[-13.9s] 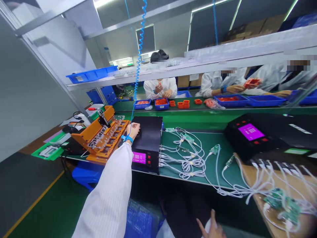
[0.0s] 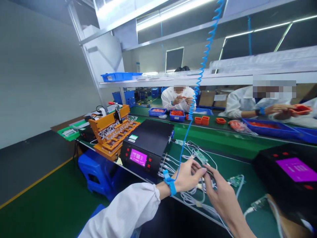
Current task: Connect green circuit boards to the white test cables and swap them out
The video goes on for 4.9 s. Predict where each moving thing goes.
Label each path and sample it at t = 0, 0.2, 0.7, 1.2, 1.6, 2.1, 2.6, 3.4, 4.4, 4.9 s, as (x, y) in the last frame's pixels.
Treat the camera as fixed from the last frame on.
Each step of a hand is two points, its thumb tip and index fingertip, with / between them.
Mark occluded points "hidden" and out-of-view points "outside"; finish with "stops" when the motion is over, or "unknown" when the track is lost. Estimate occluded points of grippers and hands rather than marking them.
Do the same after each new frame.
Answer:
green circuit board: (208, 172) (205, 173) (205, 172) (229, 176) (225, 168) (236, 151) (207, 155) (213, 157) (222, 145) (201, 141)
green circuit board: (201, 157) (201, 157) (201, 157) (201, 157) (201, 157) (201, 157) (204, 157) (214, 156) (223, 144) hidden
bunch of white test cables: (197, 193) (199, 190) (197, 204) (206, 205) (201, 196) (198, 192) (197, 185) (202, 187) (209, 196) (199, 185)
left hand: (207, 171)/(204, 171) (205, 170)/(204, 177) (209, 167)/(203, 179) (217, 176)/(216, 188) (228, 172)/(216, 175) (206, 159)/(199, 165) (196, 153)/(193, 161) (209, 160)/(206, 170) (220, 161)/(218, 174) (194, 152)/(193, 155)
right hand: (204, 173)/(203, 166) (204, 175)/(199, 170) (202, 165)/(203, 180) (245, 156)/(232, 170) (239, 148)/(233, 163) (244, 132)/(241, 147) (203, 157)/(203, 154) (213, 155)/(213, 158) (221, 137)/(225, 142) (194, 136)/(198, 138)

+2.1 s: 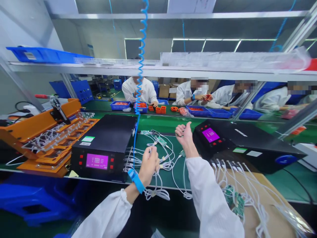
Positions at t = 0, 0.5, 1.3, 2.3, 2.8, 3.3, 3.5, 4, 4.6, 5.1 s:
green circuit board: (181, 132) (165, 139) (168, 139) (174, 128) (160, 128) (157, 131) (158, 135) (161, 132) (165, 127) (167, 125)
green circuit board: (161, 141) (162, 141) (168, 139) (174, 128) hidden hidden hidden hidden hidden hidden
green circuit board: (155, 132) (155, 132) (155, 132) (155, 132) (155, 132) (155, 132) (155, 134) (155, 135) (161, 130) (161, 129)
bunch of white test cables: (158, 173) (159, 167) (162, 167) (167, 172) (161, 166) stops
left hand: (160, 144)/(157, 150) (154, 141)/(153, 148) (164, 144)/(162, 153) (172, 143)/(171, 153) (155, 139)/(154, 142) (152, 138)/(150, 137) (153, 135)/(156, 138) (157, 139)/(158, 143) (158, 134)/(156, 133) (158, 136)/(160, 141)
right hand: (184, 116)/(183, 128) (162, 141)/(162, 139) (167, 138)/(168, 141) (172, 123)/(175, 126) (154, 125)/(157, 126) (157, 133)/(153, 127) (157, 136)/(153, 131) (161, 139)/(154, 135) (159, 127)/(158, 125) (158, 123)/(163, 124)

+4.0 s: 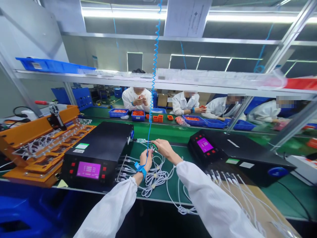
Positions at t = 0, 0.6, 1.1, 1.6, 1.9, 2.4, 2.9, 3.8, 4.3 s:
green circuit board: (157, 140) (160, 136) (162, 133) (168, 136) (155, 136) (141, 141) (150, 146) (148, 147) (155, 142)
green circuit board: (151, 143) (157, 138) (157, 138) (167, 136) hidden hidden hidden hidden hidden
green circuit board: (141, 141) (141, 141) (141, 141) (141, 141) (141, 141) (139, 142) (147, 149) (148, 149) (152, 142)
left hand: (152, 148)/(154, 153) (154, 143)/(152, 141) (153, 145)/(156, 151) (149, 150)/(149, 151) (148, 156)/(149, 157) (147, 157)/(149, 157) (142, 146)/(145, 148) (146, 149)/(147, 153) (153, 145)/(151, 144)
right hand: (157, 148)/(150, 143) (154, 136)/(154, 134) (154, 132)/(159, 134) (170, 130)/(170, 131) (151, 134)/(152, 135) (143, 143)/(142, 140) (153, 148)/(147, 144) (151, 145)/(148, 144) (152, 144)/(149, 140)

